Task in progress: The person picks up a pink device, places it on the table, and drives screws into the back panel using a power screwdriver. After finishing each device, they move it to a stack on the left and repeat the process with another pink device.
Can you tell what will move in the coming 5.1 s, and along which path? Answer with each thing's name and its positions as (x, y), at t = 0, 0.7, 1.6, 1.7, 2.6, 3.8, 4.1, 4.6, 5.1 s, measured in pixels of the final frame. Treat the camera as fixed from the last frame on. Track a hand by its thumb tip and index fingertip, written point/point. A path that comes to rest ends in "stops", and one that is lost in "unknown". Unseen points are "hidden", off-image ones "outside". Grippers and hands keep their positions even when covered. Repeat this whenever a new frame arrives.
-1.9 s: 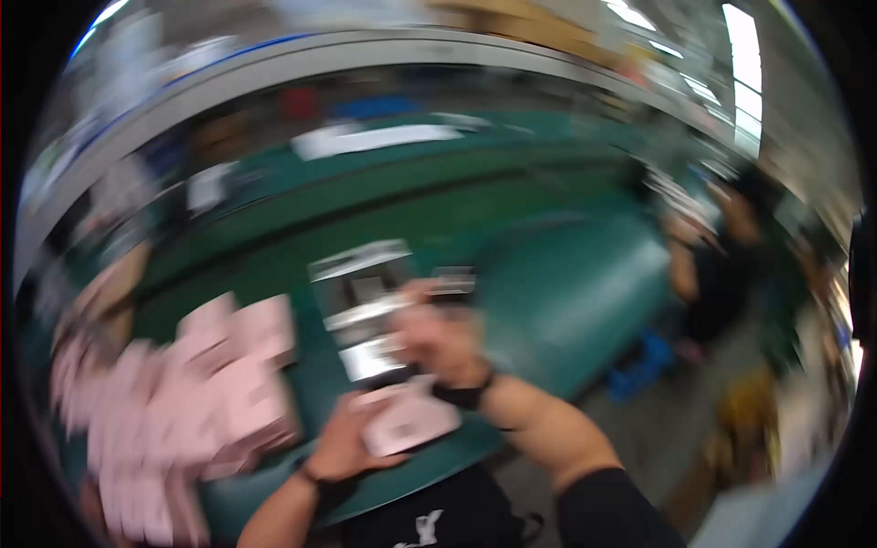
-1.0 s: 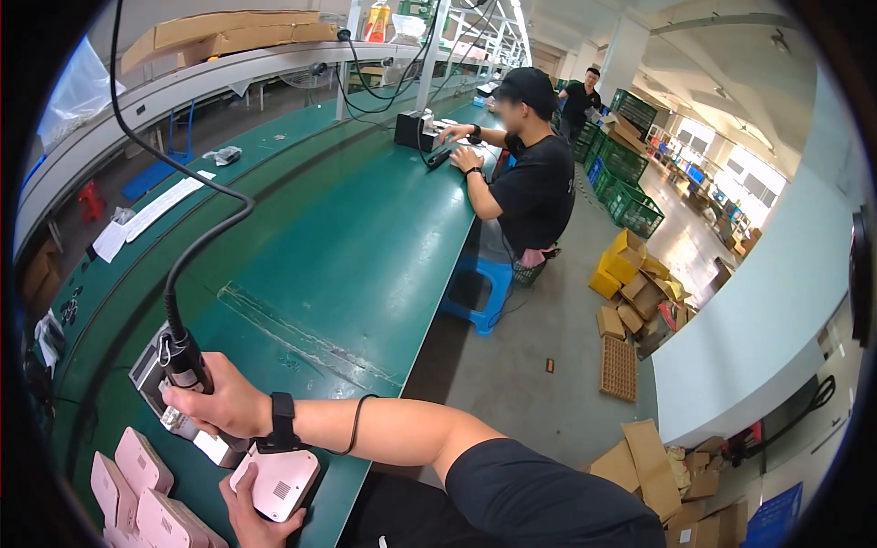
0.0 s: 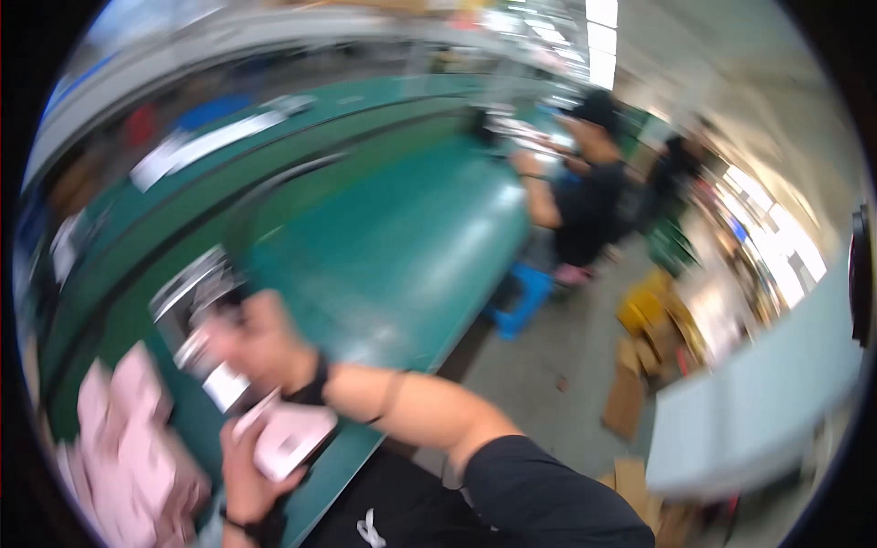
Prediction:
black power screwdriver: (236, 318) (280, 325) (237, 367) (232, 371) (229, 394) (329, 349) (361, 364) (378, 367) (281, 303)
pink square device: (288, 436) (311, 422) (309, 434) (308, 433) (306, 453) (302, 433) (298, 427) (315, 425) (301, 430)
left hand: (310, 475)/(271, 418) (328, 465)/(291, 407) (322, 472)/(293, 422) (323, 472)/(294, 422) (321, 475)/(289, 432) (313, 476)/(285, 425) (310, 469)/(281, 417) stops
right hand: (223, 340)/(226, 341) (268, 292)/(267, 309) (220, 321)/(210, 332) (216, 329)/(207, 338) (205, 421)/(207, 407) (319, 296)/(306, 312) (367, 328)/(346, 329) (372, 343)/(358, 342) (271, 247)/(259, 263)

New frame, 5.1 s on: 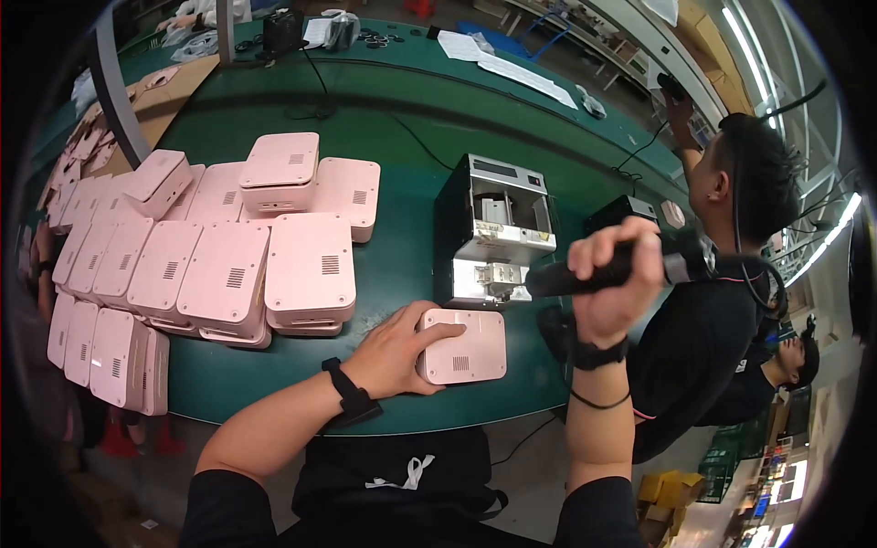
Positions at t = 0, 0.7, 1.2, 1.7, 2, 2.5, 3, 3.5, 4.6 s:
black power screwdriver: (619, 267) (636, 369) (592, 352) (578, 363) (559, 381) (608, 248) (594, 343) (526, 386) (558, 480)
pink square device: (462, 347) (459, 343) (456, 343) (457, 344) (453, 346) (450, 340) (461, 340) (462, 341) (526, 384)
left hand: (436, 384)/(457, 330) (430, 380)/(451, 323) (431, 381)/(456, 327) (427, 382)/(456, 331) (422, 380)/(451, 328) (428, 379)/(449, 323) (438, 380)/(456, 325) (443, 378)/(460, 325) (501, 390)/(501, 361)
right hand: (656, 233)/(623, 227) (694, 359)/(648, 333) (620, 332)/(583, 318) (588, 365)/(560, 343) (556, 393)/(540, 353) (635, 208)/(611, 211) (647, 311)/(607, 301) (576, 389)/(542, 353) (523, 499)/(521, 482)

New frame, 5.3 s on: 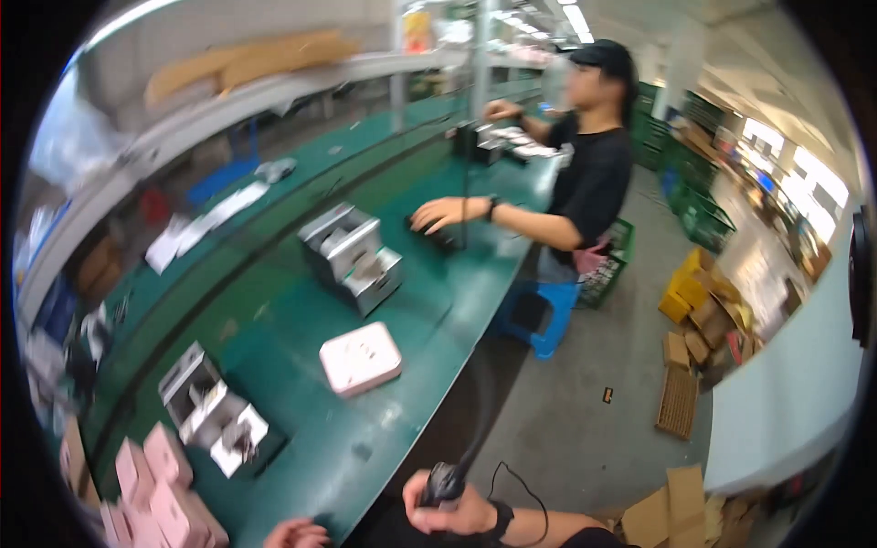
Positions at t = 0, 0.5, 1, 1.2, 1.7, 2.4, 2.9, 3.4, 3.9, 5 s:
black power screwdriver: (441, 489) (331, 459) (352, 469) (347, 448) (214, 384) (245, 410) (252, 410) (220, 398) (211, 413) (210, 389)
pink square device: (181, 518) (181, 518) (211, 506) (293, 501) (287, 490) (287, 492) (288, 491) (286, 490) (284, 488) (303, 471)
left hand: (315, 533)/(309, 511) (221, 544)/(174, 519) outside/(225, 523) (297, 547)/(293, 521) (305, 528)/(272, 480) (304, 527)/(272, 482) (306, 527)/(274, 482) (308, 524)/(274, 480) (308, 523)/(274, 478) (325, 505)/(294, 458)
right hand: (414, 517)/(415, 504) (324, 455)/(332, 422) (347, 465)/(350, 441) (339, 432)/(340, 422) (189, 348)/(197, 357) (223, 380)/(231, 385) (233, 386)/(240, 387) (196, 368)/(204, 374) (187, 378)/(195, 387) (189, 362)/(196, 366)

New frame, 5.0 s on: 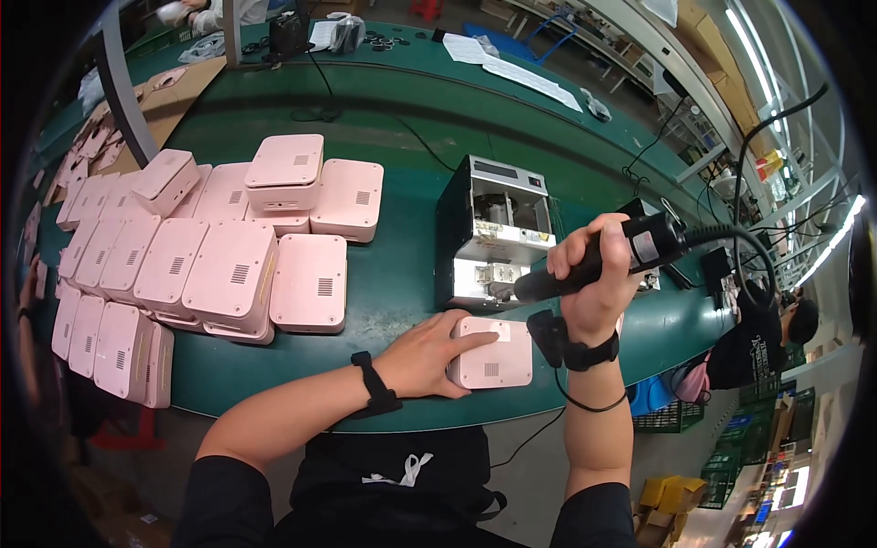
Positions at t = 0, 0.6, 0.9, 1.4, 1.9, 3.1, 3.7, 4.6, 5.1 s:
black power screwdriver: (600, 259) (570, 295) (564, 296) (601, 259) (615, 349) (602, 357) (588, 353) (539, 374) (555, 370)
pink square device: (491, 353) (485, 349) (487, 349) (468, 348) hidden (458, 339) stops
left hand: (463, 390)/(494, 336) (466, 388)/(496, 336) (465, 387)/(495, 337) (440, 383)/(470, 330) unknown
right hand: (620, 227)/(599, 226) (581, 266)/(561, 261) (575, 272)/(555, 263) (620, 230)/(600, 230) (647, 329)/(620, 320) (646, 338)/(608, 323) (626, 337)/(591, 320) (578, 383)/(545, 344) (571, 387)/(544, 341)

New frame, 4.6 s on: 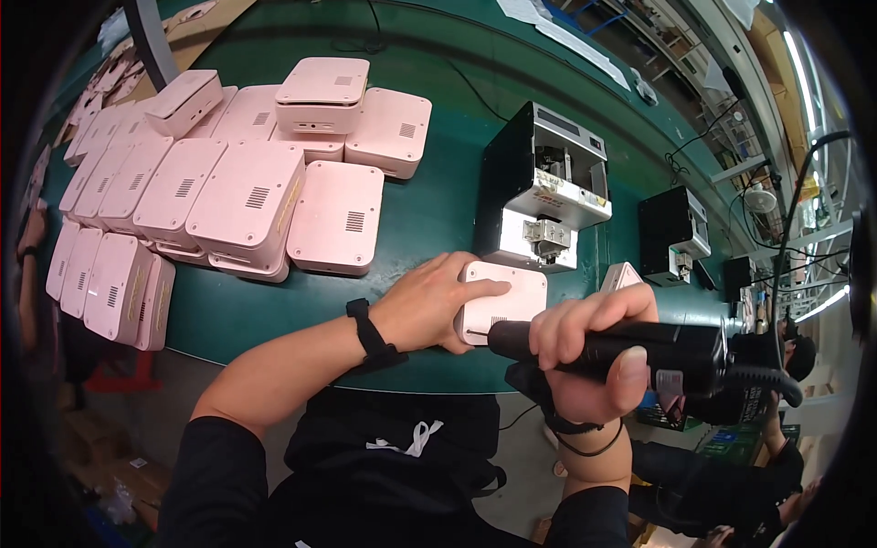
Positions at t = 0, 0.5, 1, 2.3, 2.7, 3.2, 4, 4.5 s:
black power screwdriver: (610, 351) (633, 349) (620, 508) (618, 446) (605, 461) (592, 473) (530, 447) (561, 467)
pink square device: (621, 279) (621, 279) (621, 279) (621, 279) (641, 300) (626, 278) (648, 132) (648, 132)
pink square device: (502, 303) (504, 301) (574, 333) (630, 350) (653, 167) stops
left hand: (463, 340)/(505, 286) (461, 345)/(505, 288) (533, 312)/(520, 303) (556, 373)/(593, 321) (621, 370)/(650, 323) (585, 361)/(599, 302) (602, 243)/(595, 238) (611, 252)/(608, 233)
right hand: (658, 367)/(614, 318) (657, 371)/(618, 313) (575, 539)/(592, 489) (630, 460)/(604, 441) (614, 476)/(589, 456) (597, 484)/(580, 462) (547, 416)/(534, 426) (539, 471)/(518, 460)

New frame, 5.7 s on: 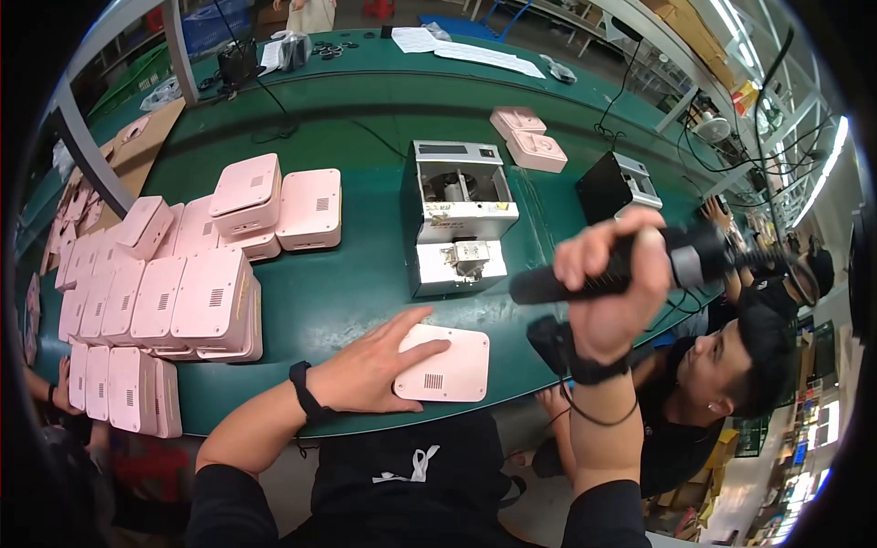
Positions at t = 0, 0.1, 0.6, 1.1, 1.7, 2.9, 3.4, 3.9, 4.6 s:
black power screwdriver: (619, 267) (602, 236) (577, 250) (575, 264) (560, 269) (593, 251) (559, 238) (545, 254) (547, 242)
pink square device: (441, 364) (443, 365) (439, 349) (440, 350) (439, 350) (447, 347) (456, 340) stops
left hand: (420, 399)/(450, 344) (423, 408)/(446, 346) (418, 391)/(434, 328) (420, 392)/(434, 330) (419, 392)/(433, 329) (422, 385)/(444, 325) (436, 378)/(454, 320) unknown
right hand: (658, 236)/(625, 227) (619, 192)/(593, 191) (584, 209)/(565, 214) (584, 226)/(565, 227) (561, 234)/(546, 235) (612, 220)/(582, 215) (573, 195)/(549, 200) (549, 224)/(532, 225) (569, 201)/(540, 205)

